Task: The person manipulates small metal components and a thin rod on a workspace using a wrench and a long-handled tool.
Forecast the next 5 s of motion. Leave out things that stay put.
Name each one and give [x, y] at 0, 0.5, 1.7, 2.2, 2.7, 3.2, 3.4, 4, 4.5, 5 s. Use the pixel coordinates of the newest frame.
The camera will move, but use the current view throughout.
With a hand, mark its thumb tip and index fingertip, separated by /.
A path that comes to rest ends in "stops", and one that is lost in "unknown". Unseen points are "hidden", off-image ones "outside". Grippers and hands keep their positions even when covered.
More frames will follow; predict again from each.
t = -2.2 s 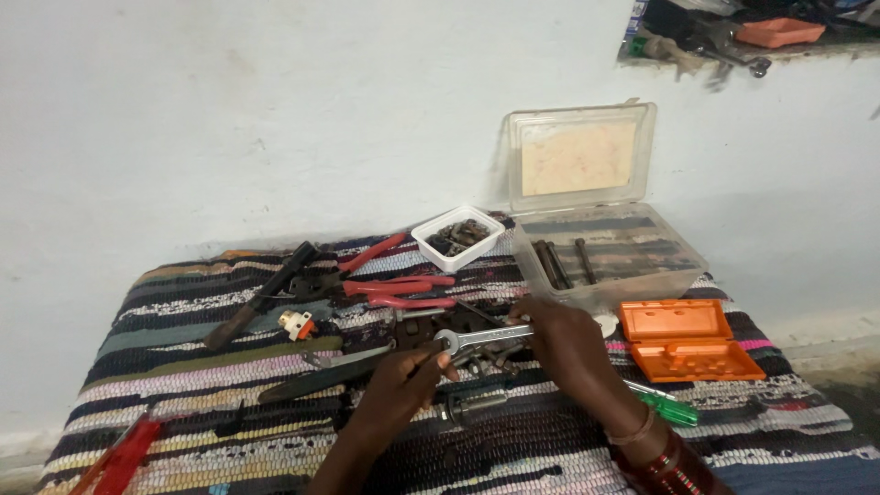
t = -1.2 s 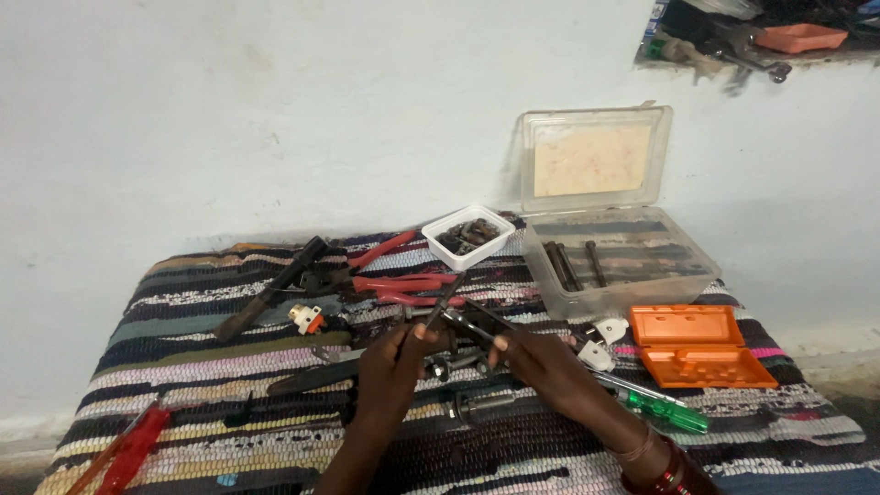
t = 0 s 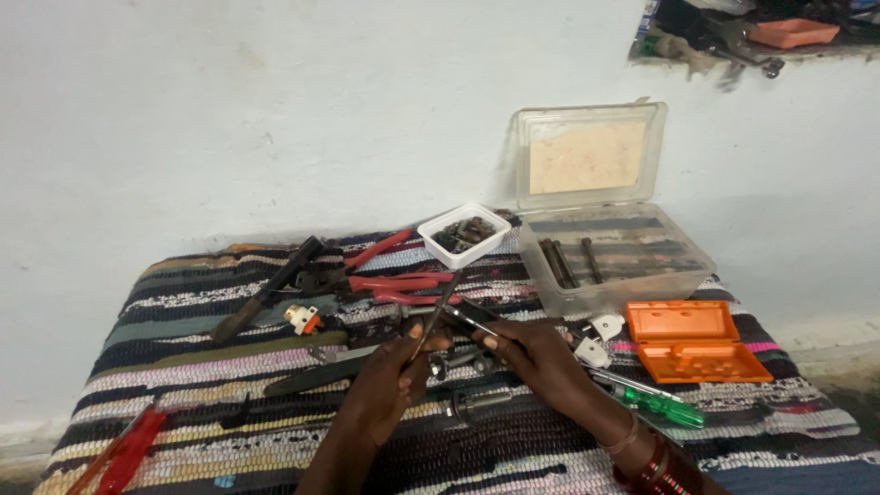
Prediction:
silver open-ended wrench: [487, 331] [488, 330] [484, 335] [484, 331] [482, 330] [488, 325] [489, 326] [499, 315] [493, 322] [500, 332]
long thin dark bolt: [436, 315] [434, 316] [432, 317] [445, 312] [444, 308] [446, 307] [448, 307] [442, 317] [415, 288] [443, 308]
left hand: [416, 328]/[448, 349] [430, 335]/[422, 322] [422, 332]/[420, 327] [432, 332]/[431, 330] [435, 338]/[460, 349] [439, 336]/[437, 338] [428, 334]/[449, 360] [436, 340]/[437, 343] [402, 325]/[420, 335] [426, 335]/[439, 352]
right hand: [486, 338]/[479, 339] [485, 337]/[477, 336] [483, 344]/[476, 340] [486, 340]/[476, 335] [487, 339]/[479, 325] [488, 333]/[481, 322] [488, 333]/[482, 323] [502, 322]/[495, 304] [499, 334]/[494, 323] [506, 321]/[503, 298]

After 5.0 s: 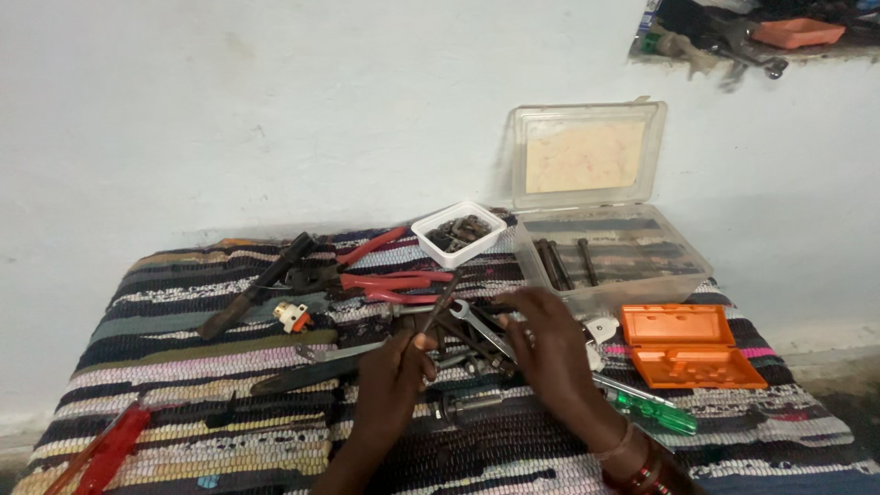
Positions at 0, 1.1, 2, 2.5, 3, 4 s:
long thin dark bolt: [439, 307] [469, 341] stops
left hand: [420, 334]/[433, 352] [453, 357]/[449, 375] [452, 360]/[448, 369] [449, 357]/[441, 364] stops
right hand: [502, 321]/[499, 298] [486, 343]/[490, 311] [482, 345]/[485, 309] [487, 344]/[478, 323] [480, 346]/[483, 318] [490, 345]/[480, 322]

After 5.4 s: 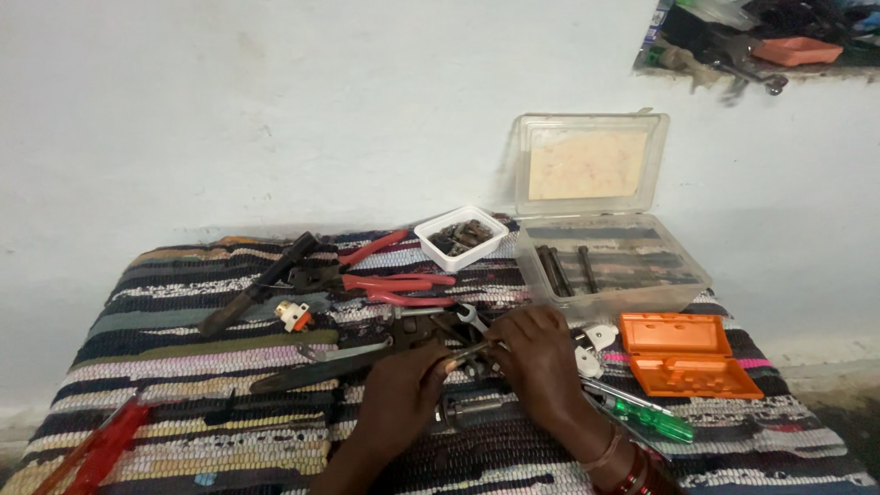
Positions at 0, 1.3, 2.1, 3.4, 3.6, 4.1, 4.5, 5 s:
long thin dark bolt: [469, 352] [469, 347] [463, 342] [470, 333] [468, 332] stops
left hand: [452, 359]/[450, 360] [448, 358]/[447, 349] [420, 330]/[424, 367] [422, 334]/[423, 320] [420, 335]/[423, 345] [432, 338]/[424, 330] [420, 332]/[418, 325] [399, 324]/[412, 331]
right hand: [488, 351]/[489, 330] [482, 358]/[485, 320] [491, 343]/[489, 322] [498, 339]/[494, 318] [497, 339]/[497, 317] stops

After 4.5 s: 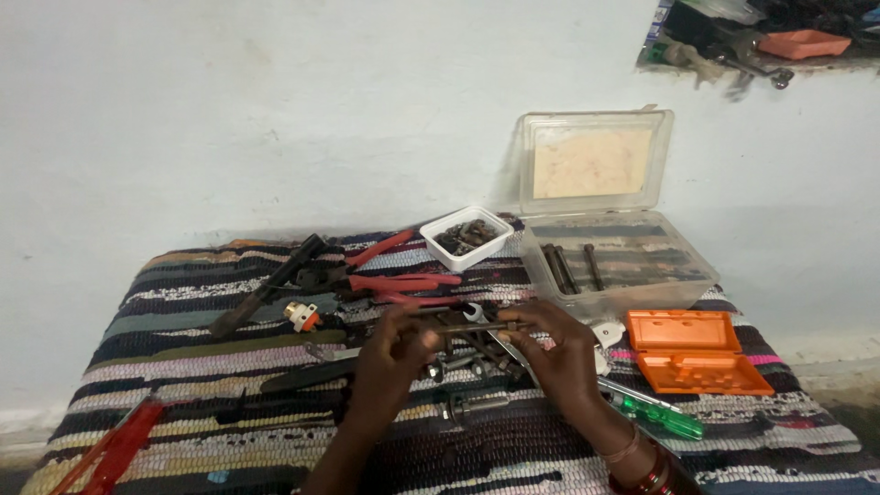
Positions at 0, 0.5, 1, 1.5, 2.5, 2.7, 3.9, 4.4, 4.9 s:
left hand: [423, 331]/[421, 325] [403, 323]/[416, 331] [400, 319]/[418, 349] [409, 325]/[419, 349] [414, 316]/[422, 324] [412, 309]/[421, 320] [421, 319]/[422, 323] [411, 313]/[414, 333] [424, 328]/[429, 321]

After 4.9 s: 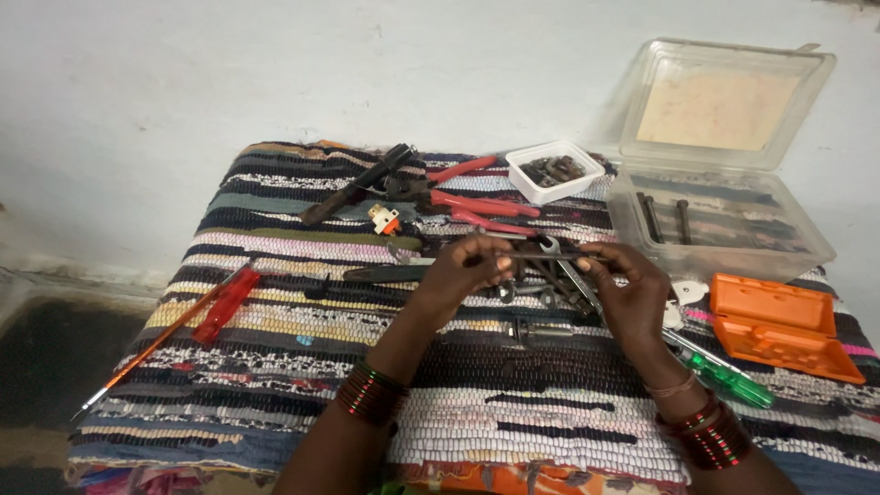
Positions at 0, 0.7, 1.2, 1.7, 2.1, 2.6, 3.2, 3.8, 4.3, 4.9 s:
left hand: [501, 254]/[504, 251] [490, 240]/[487, 269] [501, 246]/[502, 261] [502, 252]/[502, 253] [501, 247]/[497, 241] [488, 237]/[487, 242] [492, 243]/[485, 247] [496, 254]/[493, 245] [491, 247]/[491, 257] [497, 258]/[494, 257]

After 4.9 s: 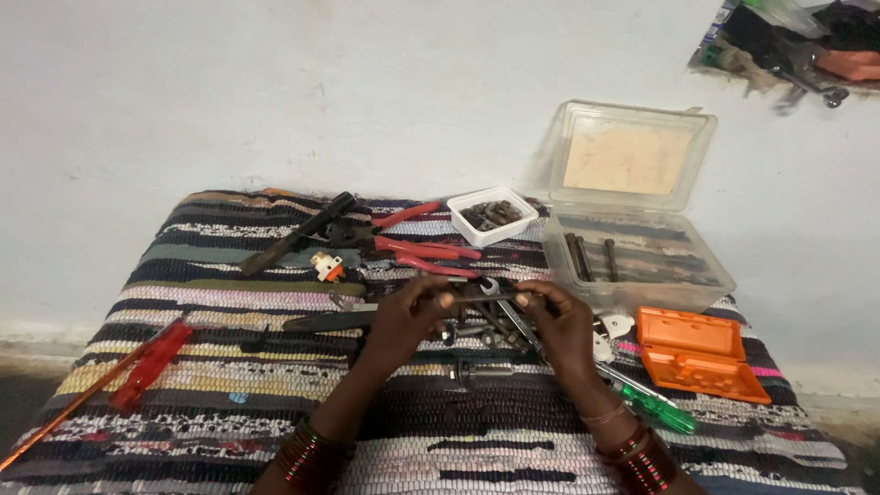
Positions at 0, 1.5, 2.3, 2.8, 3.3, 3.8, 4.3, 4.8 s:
left hand: [446, 297]/[444, 295] [437, 294]/[443, 315] [431, 288]/[446, 321] [429, 285]/[440, 318] [436, 289]/[440, 321] [436, 291]/[441, 318] [444, 296]/[446, 311] [456, 311]/[448, 309]
right hand: [520, 300]/[518, 286] [522, 299]/[520, 287] [529, 295]/[526, 284] [525, 298]/[523, 284] [524, 298]/[522, 285] [528, 297]/[525, 283] [530, 296]/[528, 283] [537, 292]/[534, 280]

